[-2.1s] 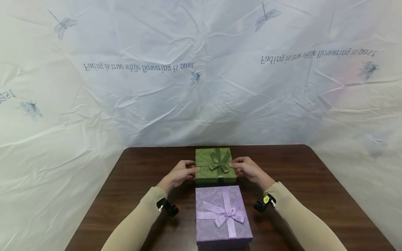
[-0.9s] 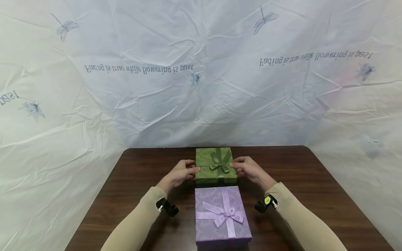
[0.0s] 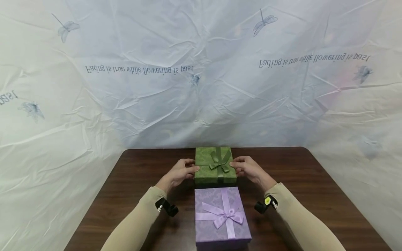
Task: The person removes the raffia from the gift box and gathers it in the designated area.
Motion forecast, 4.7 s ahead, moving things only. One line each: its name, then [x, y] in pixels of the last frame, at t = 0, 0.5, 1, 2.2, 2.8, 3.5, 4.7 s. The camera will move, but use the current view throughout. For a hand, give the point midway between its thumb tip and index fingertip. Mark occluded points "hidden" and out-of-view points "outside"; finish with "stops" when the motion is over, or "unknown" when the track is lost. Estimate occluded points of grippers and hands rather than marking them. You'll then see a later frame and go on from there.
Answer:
green gift box lid with bow: [215, 163] [215, 162] [215, 160] [214, 150] [214, 147] [216, 148] [216, 156]
left hand: [199, 165] [198, 164] [198, 162] [196, 153] [197, 152] [198, 155] [196, 156]
right hand: [233, 163] [233, 162] [233, 159] [234, 150] [236, 148] [238, 151] [239, 154]

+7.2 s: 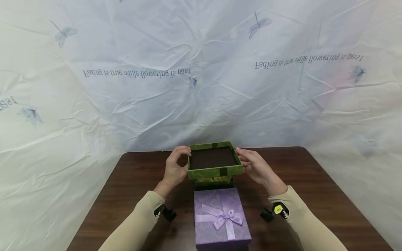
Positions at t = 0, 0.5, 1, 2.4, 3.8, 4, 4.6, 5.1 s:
green gift box lid with bow: [214, 159] [214, 160] [214, 160] [215, 159] [201, 158] [197, 158] [190, 160] [184, 161]
left hand: [191, 158] [191, 159] [191, 157] [190, 153] [179, 157] [176, 157] [169, 159] [163, 160]
right hand: [236, 152] [236, 153] [234, 154] [239, 154] [224, 152] [220, 153] [213, 154] [206, 156]

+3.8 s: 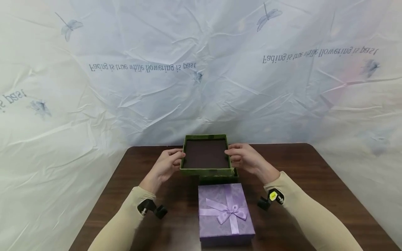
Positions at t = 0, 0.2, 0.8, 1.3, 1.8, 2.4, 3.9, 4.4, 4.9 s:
green gift box lid with bow: [206, 154] [202, 154] [195, 156] [189, 156] [182, 156] [178, 159] [168, 169] [166, 172] [165, 173]
left hand: [184, 152] [181, 153] [174, 154] [168, 155] [163, 155] [158, 157] [150, 168] [149, 170] [148, 172]
right hand: [229, 148] [225, 149] [218, 150] [211, 152] [204, 153] [199, 156] [187, 171] [185, 171] [183, 173]

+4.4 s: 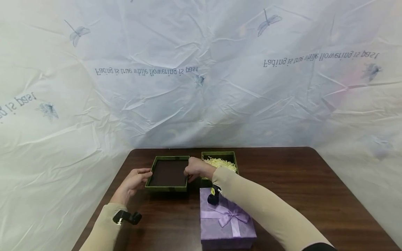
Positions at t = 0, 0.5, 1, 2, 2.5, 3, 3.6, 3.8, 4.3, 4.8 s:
green gift box lid with bow: [168, 174] [167, 175] [166, 177] [167, 179] [166, 181] [167, 181] [167, 183] stops
left hand: [151, 172] [151, 173] [150, 177] [150, 180] [150, 180] [151, 182] [150, 184] [150, 184] stops
right hand: [187, 173] [185, 175] [184, 176] [180, 177] [181, 178] [182, 177] [182, 178] stops

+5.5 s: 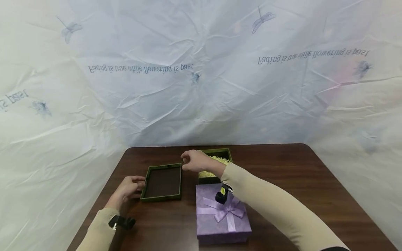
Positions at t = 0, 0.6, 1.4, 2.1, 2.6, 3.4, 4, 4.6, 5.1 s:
left hand: [144, 183] [144, 183] [170, 163] [195, 161] [199, 163] [201, 166] stops
right hand: [181, 163] [198, 159] [210, 159] [210, 167] [209, 170] [209, 173] [211, 172] stops

